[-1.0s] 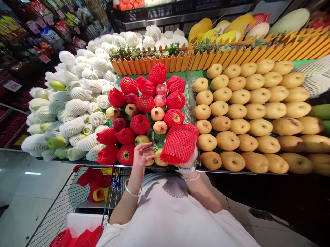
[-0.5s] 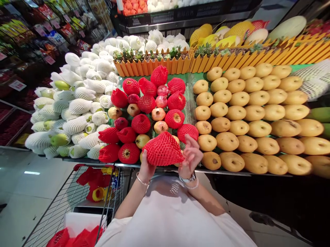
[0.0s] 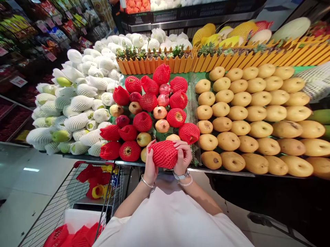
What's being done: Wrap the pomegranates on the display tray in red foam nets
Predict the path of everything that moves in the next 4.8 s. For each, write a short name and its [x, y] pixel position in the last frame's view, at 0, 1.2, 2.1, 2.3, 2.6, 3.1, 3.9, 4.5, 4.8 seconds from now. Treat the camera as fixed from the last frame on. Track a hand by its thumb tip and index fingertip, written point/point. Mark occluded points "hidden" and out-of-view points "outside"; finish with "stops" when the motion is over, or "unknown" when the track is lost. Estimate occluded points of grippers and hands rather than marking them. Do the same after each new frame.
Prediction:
red foam net: [164, 154] [160, 150] [155, 147] [152, 143] [150, 135] [159, 139] [157, 142] stops
yellowish pomegranate: [164, 154] [160, 150] [155, 147] [152, 142] [150, 135] [159, 140] [157, 143] stops
left hand: [151, 148]/[155, 142] [142, 149]/[147, 144] [158, 153]/[146, 142] [157, 148]/[144, 135] [154, 146]/[150, 130] [160, 149]/[161, 135] [100, 180]/[101, 179] unknown
right hand: [180, 149]/[176, 151] [172, 141]/[169, 141] [171, 137]/[169, 138] [169, 136]/[164, 136] [175, 139]/[171, 131] [166, 145]/[163, 137] [161, 146]/[159, 144] [128, 162]/[131, 160] [126, 164]/[128, 162]

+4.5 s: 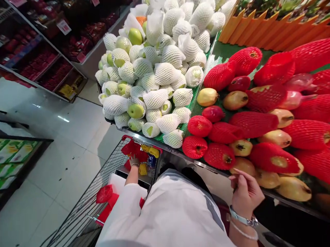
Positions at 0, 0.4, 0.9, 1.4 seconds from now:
red foam net: hidden [141, 156] [195, 161] [298, 188]
right hand: [241, 174]/[236, 170] [236, 175]/[231, 170] [288, 192]/[287, 185] [320, 202]/[302, 201]

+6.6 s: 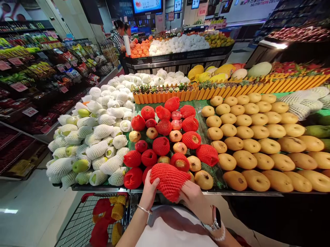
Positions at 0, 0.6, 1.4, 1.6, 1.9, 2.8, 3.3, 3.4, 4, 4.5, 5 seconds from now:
red foam net: [169, 180] [169, 179] [177, 181] [177, 182] [172, 187] [170, 192] [166, 191] [167, 194] [177, 196] [174, 183] [171, 180]
yellowish pomegranate: [166, 179] [167, 178] [174, 180] [175, 181] [170, 184] [170, 192] [166, 191] [167, 194] [177, 196] [174, 183] [171, 180]
left hand: [158, 176]/[155, 167] [159, 176]/[161, 173] [159, 187]/[161, 184] [158, 187]/[160, 184] [150, 186]/[145, 170] [158, 188]/[158, 181] [155, 185]/[163, 184] [159, 186]/[165, 188] [165, 184]/[168, 182] [162, 188]/[174, 176] [161, 178]/[165, 170]
right hand: [179, 185]/[174, 189] [171, 187]/[163, 179] [175, 188]/[174, 183] [174, 191]/[174, 184] [172, 196]/[171, 187] [177, 220]/[171, 182] [174, 199]/[171, 189] [173, 200]/[170, 192] [172, 207]/[179, 187] [171, 192]/[178, 177] [172, 191]/[170, 174]

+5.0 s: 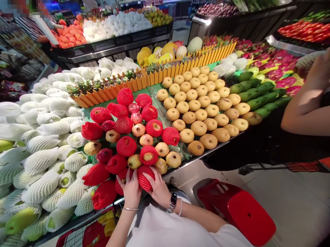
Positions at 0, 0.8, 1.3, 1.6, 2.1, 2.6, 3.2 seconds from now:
red foam net: hidden hidden outside outside outside outside [121, 231]
left hand: [136, 180]/[139, 170] [94, 237]/[87, 230] unknown
right hand: [150, 187]/[143, 172] [150, 185]/[144, 171] [147, 210]/[154, 182] [141, 232]/[148, 203] [143, 233]/[147, 209] [130, 240]/[124, 239] [137, 212]/[137, 204]

